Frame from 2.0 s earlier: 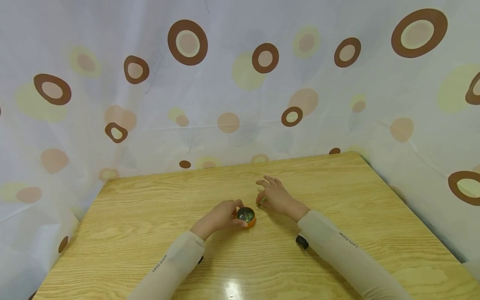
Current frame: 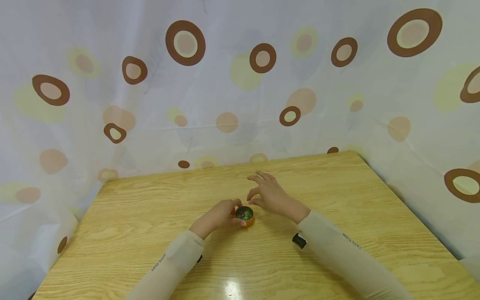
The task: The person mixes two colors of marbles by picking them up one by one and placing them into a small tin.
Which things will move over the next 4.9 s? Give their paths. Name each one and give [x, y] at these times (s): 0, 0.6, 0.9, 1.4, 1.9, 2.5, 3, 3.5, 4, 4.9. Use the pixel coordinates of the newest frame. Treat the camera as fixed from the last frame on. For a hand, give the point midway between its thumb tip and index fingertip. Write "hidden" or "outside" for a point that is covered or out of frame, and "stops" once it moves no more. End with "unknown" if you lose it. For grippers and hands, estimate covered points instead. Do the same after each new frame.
small glass marble: hidden hidden [265, 194] [265, 194] [265, 194] [266, 194] [264, 192] [248, 205] hidden hidden
right hand: [254, 200] [265, 191] [271, 190] [270, 191] [269, 192] [270, 191] [267, 191] [254, 203] [254, 203] [267, 192]

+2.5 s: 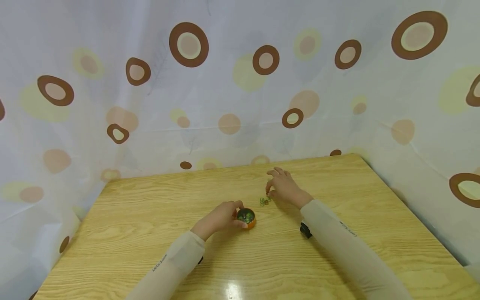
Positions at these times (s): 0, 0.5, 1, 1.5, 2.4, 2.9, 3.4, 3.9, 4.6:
small glass marble: [268, 196] [266, 194] [250, 207] hidden hidden hidden hidden hidden hidden
small glass marble: hidden hidden hidden hidden hidden [267, 199] [267, 199] [270, 198] [250, 208]
right hand: [272, 193] [269, 193] [256, 205] [256, 205] [269, 194] [272, 196] [273, 197] [274, 196] [255, 207]

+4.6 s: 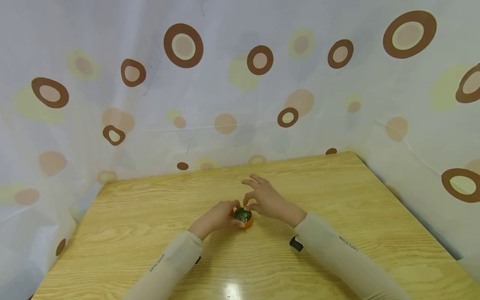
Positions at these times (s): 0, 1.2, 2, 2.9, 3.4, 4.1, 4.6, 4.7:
small glass marble: hidden hidden [263, 201] [264, 200] [260, 201] [247, 211] [244, 213] hidden
right hand: [251, 206] [263, 196] [268, 198] [269, 199] [264, 200] [252, 210] stops

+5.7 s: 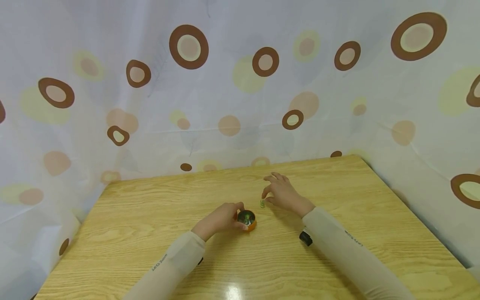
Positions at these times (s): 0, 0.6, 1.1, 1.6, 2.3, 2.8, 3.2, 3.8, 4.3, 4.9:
small glass marble: [263, 206] [263, 206] [260, 205] [257, 204] [248, 214] hidden hidden hidden hidden hidden
right hand: [268, 198] [266, 202] [264, 204] [261, 204] [253, 212] [256, 203] [264, 196] stops

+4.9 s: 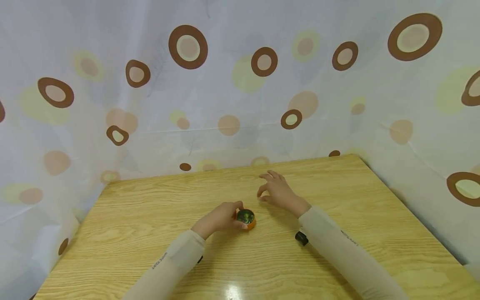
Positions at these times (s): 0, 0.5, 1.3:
small glass marble: [260, 198] [249, 212] hidden
right hand: [264, 197] [253, 210] [253, 206]

